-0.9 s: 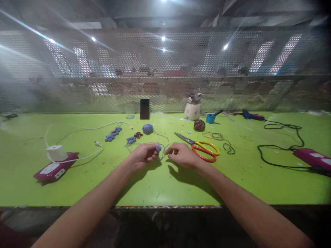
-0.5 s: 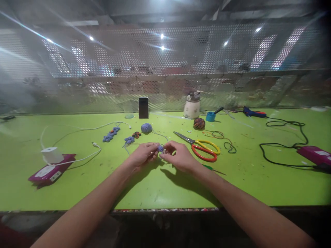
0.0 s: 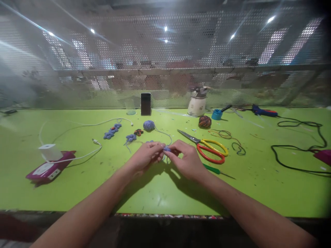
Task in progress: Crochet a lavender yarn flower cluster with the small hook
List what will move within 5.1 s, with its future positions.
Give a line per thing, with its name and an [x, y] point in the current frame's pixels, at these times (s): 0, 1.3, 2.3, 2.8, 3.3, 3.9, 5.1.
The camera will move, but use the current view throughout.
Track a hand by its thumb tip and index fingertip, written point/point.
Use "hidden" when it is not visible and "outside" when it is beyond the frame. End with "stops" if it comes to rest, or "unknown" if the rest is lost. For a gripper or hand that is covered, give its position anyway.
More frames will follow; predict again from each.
small lavender crochet bud: [167, 149] [164, 153] [164, 154] [164, 158] [163, 155] [164, 150] [163, 151]
left hand: [168, 145]/[163, 154] [166, 149]/[162, 153] [166, 152]/[163, 153] [170, 154]/[165, 155] [166, 151]/[164, 153] [166, 147]/[164, 148] [164, 148]/[163, 148]

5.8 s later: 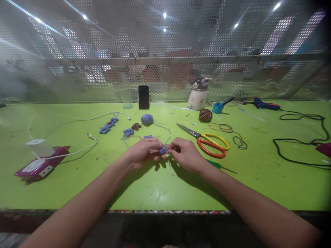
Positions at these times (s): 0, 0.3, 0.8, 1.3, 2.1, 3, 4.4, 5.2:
small lavender crochet bud: [163, 150] [163, 153] [165, 148] [169, 141] [170, 146] [165, 150] [139, 151] [139, 151]
lavender crochet flower: [148, 137] [148, 137] [148, 137] [148, 137] [148, 137] [148, 137] [148, 137] [160, 137]
left hand: [164, 147]/[162, 148] [167, 150]/[163, 151] [167, 145]/[166, 147] [171, 148]/[170, 140] [172, 149]/[172, 148] [170, 153]/[169, 152] [142, 141]/[144, 137] [163, 140]/[161, 136]
right hand: [170, 151]/[170, 154] [169, 151]/[170, 155] [168, 151]/[167, 151] [166, 143]/[165, 145] [169, 150]/[167, 151] [162, 155]/[168, 162] [169, 146]/[166, 149] [165, 142]/[163, 140]

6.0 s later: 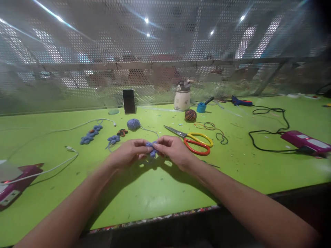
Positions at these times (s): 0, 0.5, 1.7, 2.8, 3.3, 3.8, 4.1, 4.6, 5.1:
small lavender crochet bud: [153, 154] [153, 154] [126, 158] [146, 150] [144, 163] [149, 151] [148, 154] [147, 154] [151, 153]
lavender crochet flower: [152, 145] [134, 128] [126, 131] [144, 141] [143, 138] [149, 141] [150, 143] [151, 145] [153, 146]
green-handled crochet hook: hidden [193, 160] [138, 154] [161, 147] [157, 155] [159, 143] [161, 144] [164, 145] [164, 141]
left hand: [154, 150]/[154, 148] [135, 129]/[134, 128] [127, 131]/[126, 131] [147, 142]/[147, 140] [145, 139]/[145, 139] [154, 143]/[152, 144] [154, 145]/[154, 146] [157, 146]/[155, 147] [155, 146]/[154, 149]
right hand: [152, 146]/[154, 148] [192, 147]/[194, 152] [132, 160]/[132, 163] [153, 150]/[150, 148] [148, 161]/[149, 165] [153, 147]/[152, 151] [154, 148]/[152, 150] [159, 147]/[155, 151] [156, 143]/[155, 147]

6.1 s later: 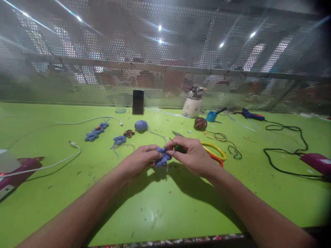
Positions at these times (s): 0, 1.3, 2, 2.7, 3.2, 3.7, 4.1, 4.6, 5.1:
lavender crochet flower: [164, 156] [161, 152] [163, 151] [165, 153] [161, 148] [163, 149] [161, 148] [164, 153] [167, 153]
green-handled crochet hook: [178, 148] [180, 139] [183, 152] [191, 154] [197, 143] [184, 153] [187, 143] [188, 153] [196, 151]
left hand: [167, 154]/[166, 157] [166, 151]/[167, 151] [166, 148]/[166, 157] [166, 150]/[168, 161] [164, 145]/[165, 153] [168, 146]/[168, 152] [167, 146]/[166, 151] [169, 150]/[170, 160] [172, 152]/[171, 158]
right hand: [168, 152]/[164, 151] [173, 138]/[171, 135] [174, 153]/[173, 158] [177, 156]/[174, 163] [183, 146]/[181, 152] [173, 152]/[173, 158] [185, 136]/[179, 149] [177, 151]/[183, 162] [183, 151]/[192, 160]

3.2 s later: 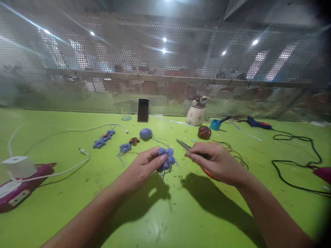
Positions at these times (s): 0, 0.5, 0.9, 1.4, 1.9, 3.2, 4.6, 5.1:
lavender crochet flower: [166, 158] [168, 160] [166, 159] [169, 164] stops
green-handled crochet hook: [202, 155] [189, 165] [192, 155] [193, 164] [200, 162] [198, 165] stops
left hand: [169, 156]/[170, 164] [173, 157]/[172, 162] [171, 157]/[171, 161] [174, 161]/[175, 170] [177, 164]/[176, 169] [174, 164]/[175, 165] [174, 167]/[175, 169] [175, 167]/[175, 168]
right hand: [187, 158]/[186, 163] [178, 164]/[178, 170] [189, 148]/[184, 160] [181, 162]/[188, 173] [187, 162]/[196, 172] [184, 162]/[188, 172] [183, 165]/[194, 177] [183, 164]/[194, 176]

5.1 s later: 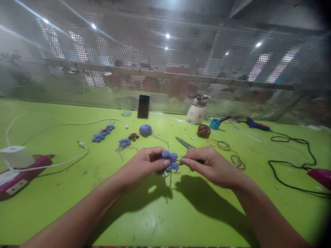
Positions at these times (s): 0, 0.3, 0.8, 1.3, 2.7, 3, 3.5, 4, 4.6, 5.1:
green-handled crochet hook: [197, 161] [184, 156] [182, 155] [182, 156] [193, 163] [194, 164] [194, 166] [195, 163] [194, 164] [197, 165]
left hand: [174, 163]/[174, 164] [176, 163]/[174, 166] [180, 170]/[178, 166] [179, 173]/[178, 169] [173, 162]/[173, 164] [173, 164]/[173, 165] [172, 167]/[175, 168] [172, 161]/[172, 162] [173, 163]/[173, 164] [170, 165]/[175, 170]
right hand: [182, 160]/[192, 172] [174, 159]/[177, 162] [171, 157]/[178, 163] [172, 156]/[179, 165] [177, 164]/[188, 175] [177, 166]/[187, 178] [178, 167]/[188, 181] [180, 161]/[179, 168] [178, 161]/[180, 172] [179, 166]/[181, 178]

